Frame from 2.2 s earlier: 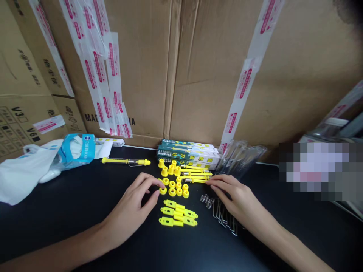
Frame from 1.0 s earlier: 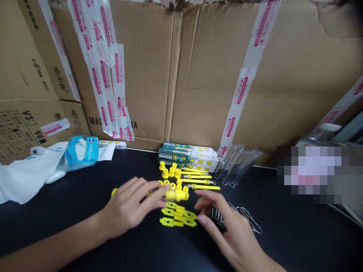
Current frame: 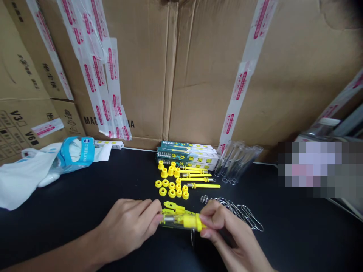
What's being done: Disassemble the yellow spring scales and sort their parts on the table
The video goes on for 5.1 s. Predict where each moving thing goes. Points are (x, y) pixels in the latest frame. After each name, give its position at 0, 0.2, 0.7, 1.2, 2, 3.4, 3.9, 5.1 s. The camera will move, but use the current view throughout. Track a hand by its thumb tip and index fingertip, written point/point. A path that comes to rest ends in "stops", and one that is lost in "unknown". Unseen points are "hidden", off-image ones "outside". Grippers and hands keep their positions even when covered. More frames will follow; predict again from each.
yellow spring scale with clear tube: (168, 219) (169, 211) (169, 218) (168, 212) stops
small yellow screw cap: (202, 223) (202, 214) (201, 220) (201, 214) (202, 218) (202, 215) (204, 219) (202, 216)
yellow flanged sleeve plug: (192, 221) (190, 212) (189, 219) (189, 213) stops
metal wire handle loop: (192, 236) (191, 226) hidden hidden (190, 209) (191, 215) (193, 213) hidden
left hand: (161, 211)/(157, 219) (160, 206)/(156, 212) (163, 212)/(156, 217) (168, 219)/(159, 208) (169, 223)/(159, 213) (169, 221)/(159, 211) (170, 224)/(160, 211) (169, 221)/(160, 211)
right hand: (205, 223)/(213, 237) (201, 216)/(200, 212) (204, 222)/(213, 234) (200, 218)/(200, 213) (203, 219)/(201, 221) (200, 223)/(203, 211) (206, 226)/(201, 217) (205, 214)/(200, 219)

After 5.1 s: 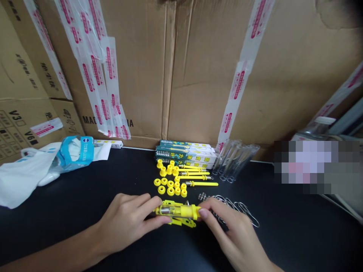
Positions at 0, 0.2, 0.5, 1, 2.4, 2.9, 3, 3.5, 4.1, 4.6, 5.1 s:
yellow spring scale with clear tube: (166, 211) (165, 208) (165, 211) (165, 210) (165, 209) (161, 198) (160, 196) (162, 200) (165, 212) (164, 206) (168, 212)
small yellow screw cap: (199, 213) (198, 210) (200, 212) (198, 211) (198, 211) (202, 189) (197, 189) (191, 192) stops
yellow flanged sleeve plug: (188, 212) (187, 208) (189, 212) (188, 211) (186, 210) (181, 197) (180, 193) (183, 199) (189, 216) (187, 203) (193, 210)
metal wire handle loop: hidden hidden (189, 212) (188, 211) (186, 204) (179, 205) (177, 201) (178, 195) (183, 215) hidden hidden
left hand: (167, 217)/(159, 208) (167, 215)/(158, 209) (168, 218)/(158, 209) (167, 216)/(158, 209) (165, 212)/(156, 209) (160, 202)/(155, 202) (160, 200)/(155, 200) (164, 204)/(157, 203) (167, 216)/(160, 209) (166, 214)/(155, 213) (171, 216)/(155, 223)
right hand: (202, 211)/(198, 216) (200, 217)/(196, 209) (198, 215)/(200, 206) (201, 214)/(200, 213) (197, 215)/(196, 210) (205, 194)/(206, 184) (200, 193)/(199, 186) (196, 209)/(189, 186) (188, 225)/(186, 201) (196, 213)/(194, 216) (194, 213)/(211, 238)

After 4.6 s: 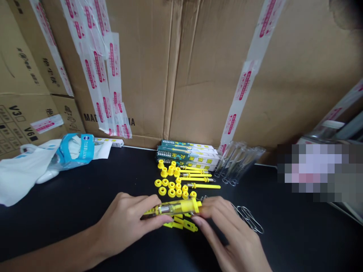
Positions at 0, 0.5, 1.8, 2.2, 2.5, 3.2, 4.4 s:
yellow spring scale with clear tube: (166, 209) (170, 215) (164, 202) (164, 204) (165, 206) (166, 208) (171, 215)
yellow flanged sleeve plug: (189, 206) (196, 214) (186, 198) (187, 200) (188, 202) (189, 204) (194, 211)
metal wire handle loop: hidden hidden (201, 199) (202, 202) (205, 204) (205, 206) hidden
left hand: (167, 216)/(156, 215) (172, 219)/(155, 226) (163, 204)/(146, 218) (164, 206)/(147, 219) (165, 209)/(148, 220) (164, 211)/(148, 221) (163, 213)/(161, 207)
right hand: (199, 217)/(197, 220) (197, 217)/(215, 244) (204, 221)/(210, 202) (211, 233)/(224, 237) unknown

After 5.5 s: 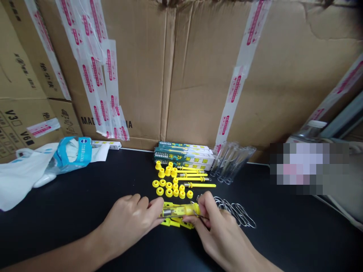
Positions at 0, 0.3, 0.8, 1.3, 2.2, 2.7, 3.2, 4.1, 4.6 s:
yellow spring scale with clear tube: (168, 212) (167, 214) (164, 204) (165, 205) (164, 206) (164, 207) (164, 208) (169, 220) (159, 198)
yellow flanged sleeve plug: (191, 209) (193, 212) (204, 222) (204, 222) (204, 222) (204, 222) (204, 222) (206, 210) (208, 216)
metal wire handle loop: (202, 215) (201, 217) (209, 201) (223, 208) (221, 224) (220, 228) stops
short metal coil spring: hidden hidden (189, 201) (191, 203) (191, 203) (191, 204) (190, 206) (203, 224) hidden
left hand: (157, 213)/(152, 210) (158, 213)/(152, 210) (157, 205)/(148, 202) (159, 208)/(149, 203) (157, 207)/(149, 204) (155, 210)/(148, 206) (154, 211)/(149, 205) (160, 216)/(150, 217) (154, 198)/(141, 206)
right hand: (191, 212)/(200, 217) (188, 212)/(204, 217) (191, 211)/(201, 197) (220, 189)/(221, 194) (232, 223)/(210, 193) (227, 224)/(208, 198) (219, 211)/(206, 200) (211, 217)/(202, 209) (183, 267)/(187, 236)

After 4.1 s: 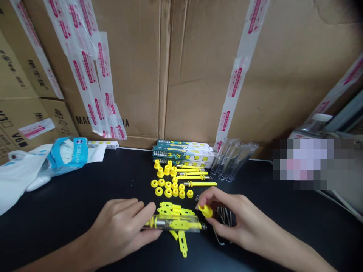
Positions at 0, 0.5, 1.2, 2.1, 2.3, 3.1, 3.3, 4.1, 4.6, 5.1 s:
yellow spring scale with clear tube: (167, 223) (157, 199) (162, 205) (164, 205) (162, 203) (161, 205) (164, 214) (165, 215) (163, 210) (161, 205)
yellow flanged sleeve plug: (206, 211) (208, 216) (211, 224) (207, 213) (206, 210) (217, 178) (209, 183) (170, 173) stops
short metal coil spring: (203, 227) hidden hidden hidden hidden (195, 199) (199, 213) (198, 214) (195, 206) (207, 186)
flat yellow slotted tab: (173, 234) (173, 234) (164, 227) stops
flat yellow slotted tab: (182, 240) (181, 240) (180, 222) stops
left hand: (157, 219)/(147, 220) (152, 199)/(138, 208) (163, 229)/(143, 216) (163, 225)/(147, 219) (160, 217)/(145, 216) (156, 209)/(142, 219) (158, 216)/(144, 225) (158, 218)/(144, 225) (157, 213)/(144, 220) (155, 208)/(141, 218)
right hand: (211, 218)/(202, 209) (182, 271)/(186, 239) (190, 229)/(190, 215) (181, 231)/(185, 216) (191, 218)/(188, 200) (215, 183)/(208, 171) (209, 187)/(205, 180) (169, 175)/(166, 171) (188, 206)/(182, 195) (209, 186)/(205, 188)

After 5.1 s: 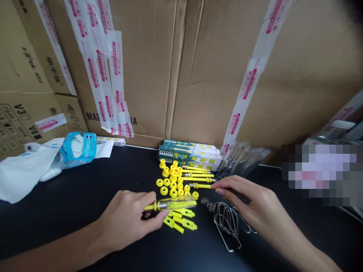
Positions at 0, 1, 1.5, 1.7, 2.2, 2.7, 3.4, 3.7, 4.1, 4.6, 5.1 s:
yellow spring scale with clear tube: (167, 205) (168, 206) (170, 213) (171, 206) (178, 198) (175, 203) (175, 204) (179, 211) (180, 209) (185, 230) (189, 241)
short metal coil spring: (214, 189) (210, 197) hidden hidden hidden hidden hidden hidden hidden hidden hidden
left hand: (161, 207)/(147, 216) (162, 207)/(149, 216) (162, 214)/(152, 218) (161, 215)/(164, 203) (165, 209)/(160, 200) (157, 200)/(158, 198) (149, 189)/(146, 209) (148, 189)/(141, 213) (154, 203)/(153, 206) (155, 202)/(143, 230) (163, 208)/(149, 241)
right hand: (218, 189)/(212, 191) (217, 196)/(204, 190) (197, 217)/(193, 210) (202, 207)/(199, 202) (221, 184)/(212, 178) (214, 188)/(216, 215) (213, 204)/(208, 222) (218, 222)/(210, 220) (219, 202)/(233, 238) (252, 235)/(242, 262) (260, 259)/(245, 267)

